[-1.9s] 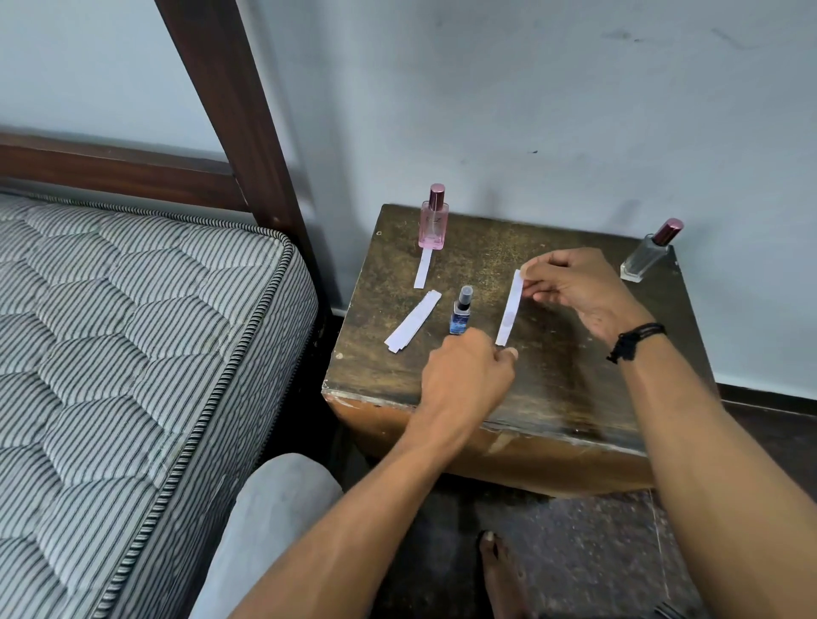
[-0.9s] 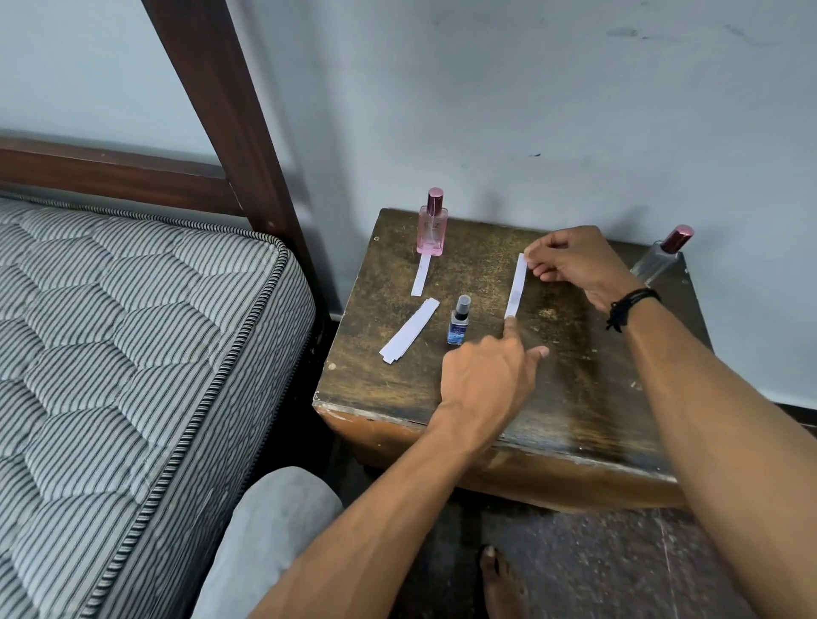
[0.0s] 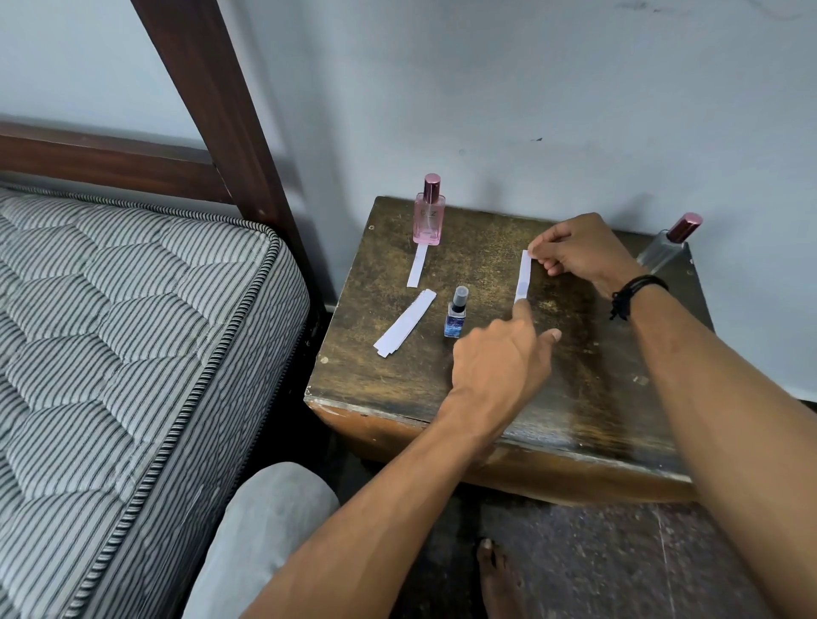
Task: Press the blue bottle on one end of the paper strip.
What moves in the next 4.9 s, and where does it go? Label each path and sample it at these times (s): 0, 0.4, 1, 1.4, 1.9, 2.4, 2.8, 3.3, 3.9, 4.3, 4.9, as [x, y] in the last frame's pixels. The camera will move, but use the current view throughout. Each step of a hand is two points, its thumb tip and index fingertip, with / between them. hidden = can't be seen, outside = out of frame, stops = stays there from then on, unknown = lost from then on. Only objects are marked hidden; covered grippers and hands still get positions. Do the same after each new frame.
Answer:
small blue spray bottle: [456, 314] [456, 314] [456, 314] [456, 314] [456, 314] [456, 314] [456, 313] [473, 311] [482, 313] [486, 303] [535, 243]
left hand: [554, 325]/[518, 304] [555, 327]/[518, 308] [555, 327]/[522, 314] [558, 324]/[527, 307] [577, 387]/[553, 388] [595, 449]/[553, 447] [587, 455]/[562, 453] [472, 381]/[469, 381] [477, 328]/[475, 304] [482, 308]/[480, 292] [529, 250]/[526, 237]
right hand: [535, 254]/[533, 254] [537, 255]/[535, 255] [534, 256]/[534, 258] [556, 244]/[547, 246] [577, 271]/[566, 265] [460, 344]/[463, 308] [455, 339]/[454, 310] [470, 334]/[469, 318] [474, 337]/[479, 326] [479, 325]/[485, 317] [527, 263]/[526, 255]

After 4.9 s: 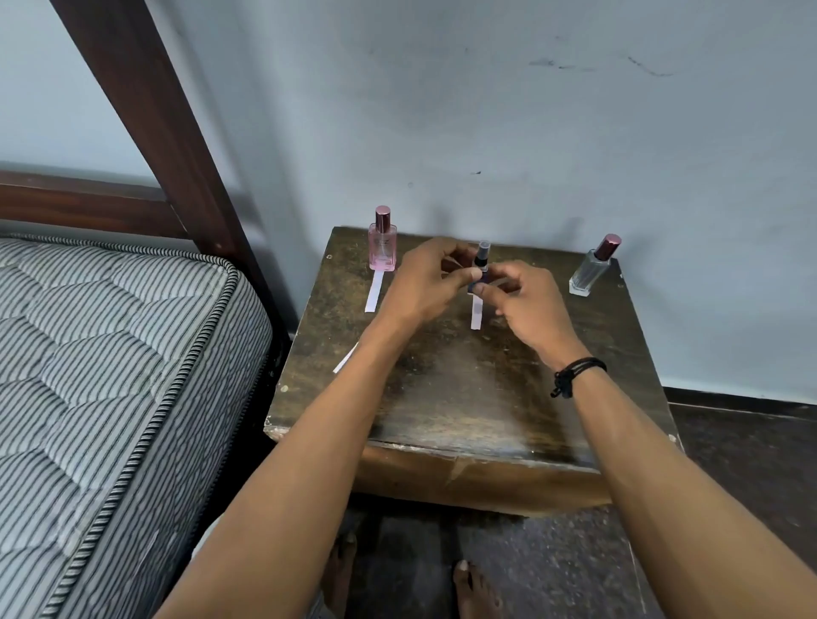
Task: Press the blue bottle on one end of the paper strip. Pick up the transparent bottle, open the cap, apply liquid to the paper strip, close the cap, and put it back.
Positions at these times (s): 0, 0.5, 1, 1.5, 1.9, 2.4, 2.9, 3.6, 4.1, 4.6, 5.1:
small blue spray bottle: [480, 265] [487, 250] [483, 255] stops
left hand: [474, 272]/[472, 261] [480, 251]/[477, 243] [477, 256]/[477, 246] [475, 260]/[477, 247] [475, 261]/[477, 247] [475, 260]/[478, 246] [474, 260]/[478, 244] [457, 311]/[463, 302] [435, 352]/[444, 345] [359, 352]/[349, 337] [333, 366]/[343, 347]
right hand: [475, 284]/[474, 276] [482, 269]/[484, 256] [478, 271]/[481, 260] [479, 273]/[482, 259] [479, 274]/[482, 260] [480, 274]/[483, 260] [479, 277]/[485, 259] [511, 278]/[515, 275] [472, 373]/[478, 365] [470, 383]/[478, 373] [391, 370]/[393, 348]

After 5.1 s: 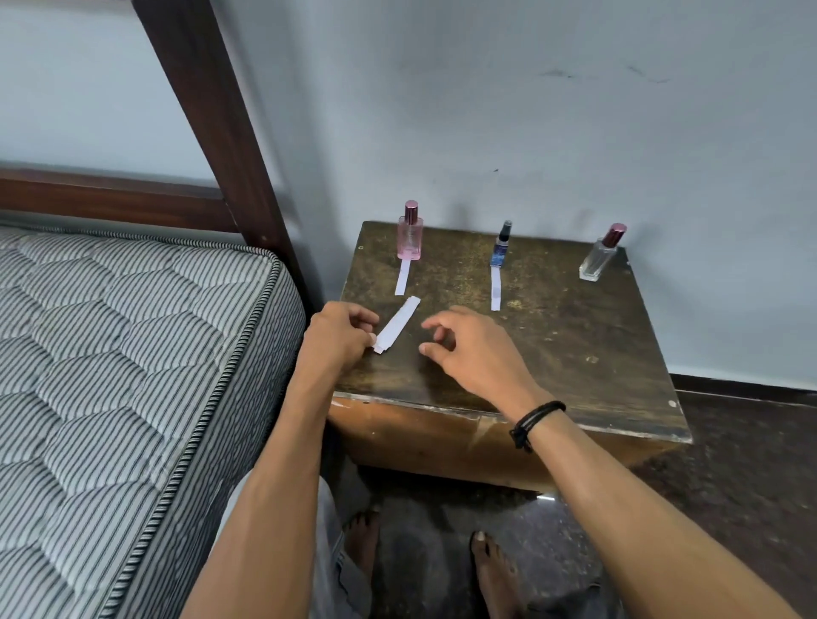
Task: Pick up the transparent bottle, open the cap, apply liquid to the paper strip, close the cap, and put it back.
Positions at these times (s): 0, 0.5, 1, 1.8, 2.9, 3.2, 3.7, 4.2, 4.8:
stack of white paper strips: [396, 325] [391, 324] [391, 322] [387, 333] [383, 345] stops
white paper strip: hidden hidden hidden hidden [401, 318] [402, 308] [408, 300] [436, 278] [480, 298]
left hand: [369, 341]/[377, 325] [376, 346]/[380, 326] [381, 348]/[384, 332] [378, 348]/[378, 339] [383, 357]/[387, 340] [388, 353]/[396, 319] [389, 355]/[394, 318] [386, 355]/[393, 326] [442, 301]/[450, 314]
right hand: [421, 343]/[422, 324] [379, 351]/[390, 320] [383, 341]/[387, 329] [391, 341]/[385, 340] [414, 309]/[406, 309] [421, 301]/[412, 298] [433, 290]/[425, 288] [459, 270]/[457, 268] [499, 288]/[494, 288]

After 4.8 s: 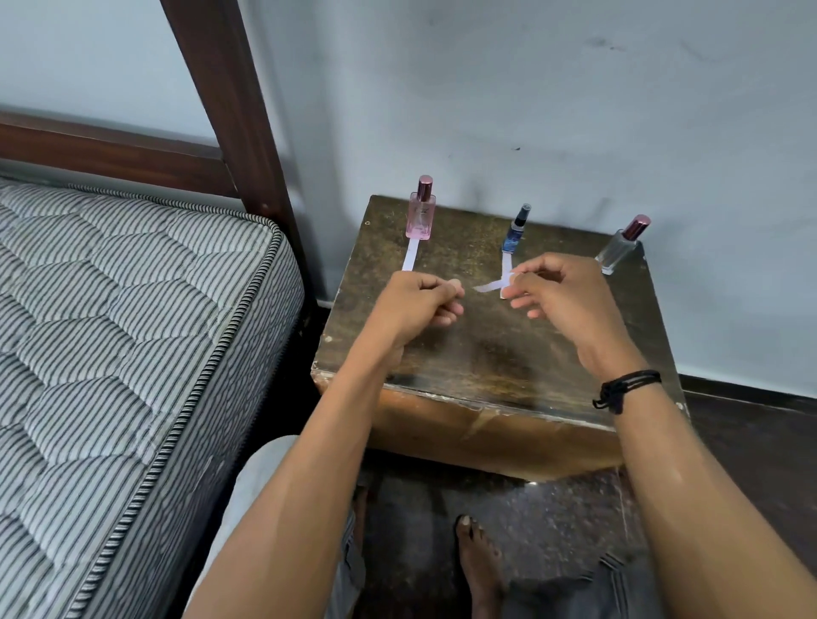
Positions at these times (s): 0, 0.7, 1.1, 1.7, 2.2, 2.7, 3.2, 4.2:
white paper strip: [494, 285] [567, 314] [561, 325] [577, 329] [564, 333] [569, 331] [582, 336] [609, 352]
transparent glass bottle: [614, 253] [614, 253] [614, 253] [614, 253] [614, 253] [614, 253] [617, 252] [635, 309]
metallic pink bottle cap: [636, 227] [636, 227] [636, 227] [636, 227] [636, 227] [636, 227] [637, 228] [657, 271]
left hand: [453, 285]/[460, 300] [524, 290]/[528, 303] [545, 316]/[548, 311] [567, 324]/[577, 304] [576, 342]/[564, 313] [558, 332]/[562, 319] [580, 337]/[582, 323] [586, 314]/[591, 310]
right hand: [515, 276]/[510, 275] [570, 292]/[564, 296] [556, 323]/[551, 326] [569, 359]/[567, 358] [584, 354]/[589, 354] [612, 287]/[620, 283] [599, 253]/[633, 239] [622, 301]/[633, 287]

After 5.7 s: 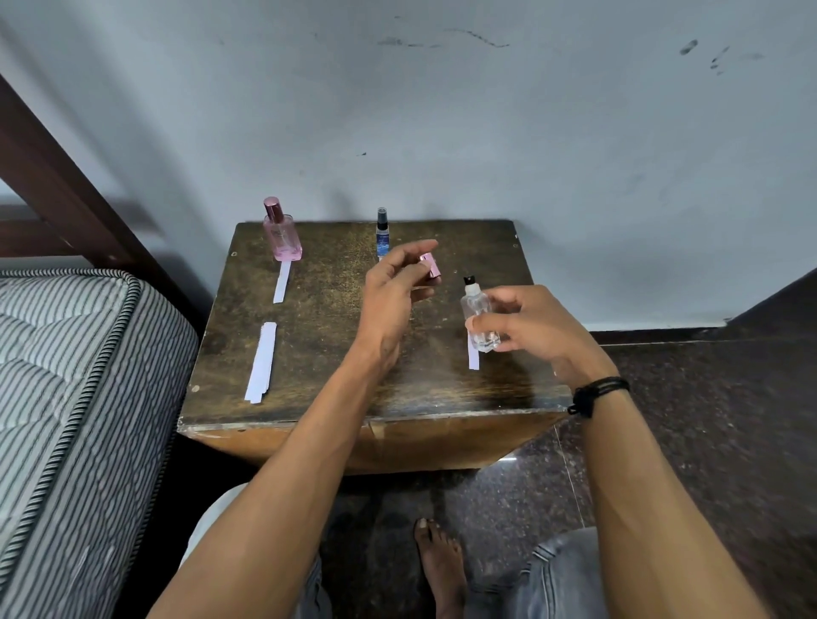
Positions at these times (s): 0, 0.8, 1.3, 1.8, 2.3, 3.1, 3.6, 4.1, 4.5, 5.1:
transparent glass bottle: [480, 320] [513, 318] [509, 321] [505, 330] [502, 335] [500, 339] [498, 332] [494, 332] [493, 333] [501, 336]
metallic pink bottle cap: [430, 267] [434, 311] hidden hidden hidden hidden hidden hidden hidden hidden
left hand: [422, 268]/[435, 248] [445, 320]/[460, 308] [444, 313]/[465, 296] stops
right hand: [465, 324]/[465, 309] [487, 320]/[494, 299] [489, 319]/[478, 285] [485, 331]/[476, 306] [485, 331]/[474, 311] [487, 323]/[474, 312] [480, 340]/[466, 316] [476, 340]/[467, 314] [476, 339]/[469, 316] [484, 350]/[471, 321]

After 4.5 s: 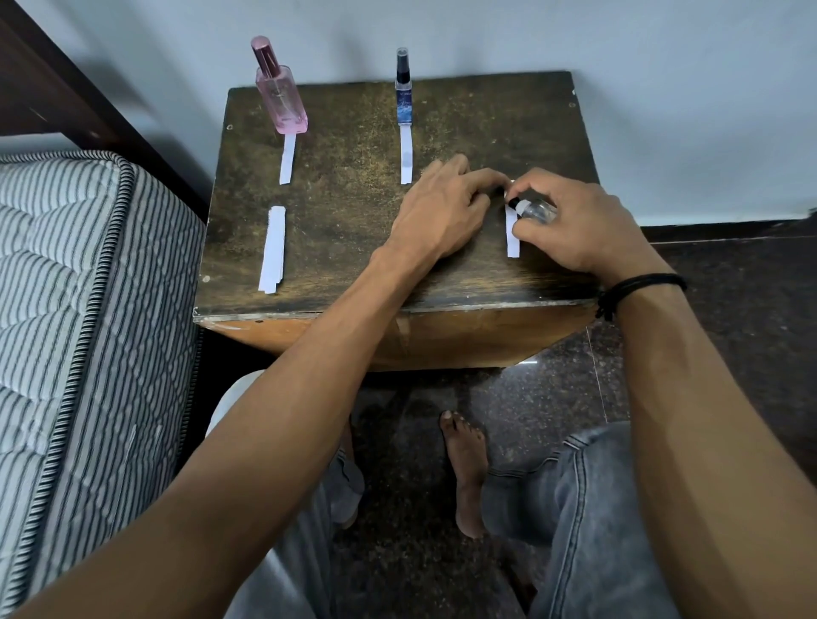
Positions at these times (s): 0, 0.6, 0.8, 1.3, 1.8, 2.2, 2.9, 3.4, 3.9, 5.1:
white paper strip: [512, 223] [512, 223] [512, 223] [512, 223] [512, 223] [512, 223] [499, 219] stops
transparent glass bottle: [539, 212] [549, 215] [547, 219] [540, 221] [541, 217] [552, 211] [551, 208] [548, 206] [539, 203] [528, 189]
metallic pink bottle cap: hidden hidden hidden hidden hidden hidden hidden [461, 163] [457, 163] [496, 152]
left hand: [480, 187]/[505, 175] [478, 186]/[504, 174] [479, 186]/[503, 175] [479, 186]/[503, 177] [480, 187]/[504, 177] [480, 186]/[504, 177] [473, 185]/[496, 185] [476, 166]/[493, 161] [464, 128]/[481, 131] [507, 170]/[493, 139]
right hand: [516, 221]/[509, 195] [526, 234]/[512, 199] [524, 240]/[507, 204] [516, 235]/[505, 205] [517, 231]/[507, 201] [530, 231]/[514, 194] [526, 228]/[514, 190] [522, 220]/[509, 181] [513, 191]/[520, 173] [503, 186]/[531, 155]

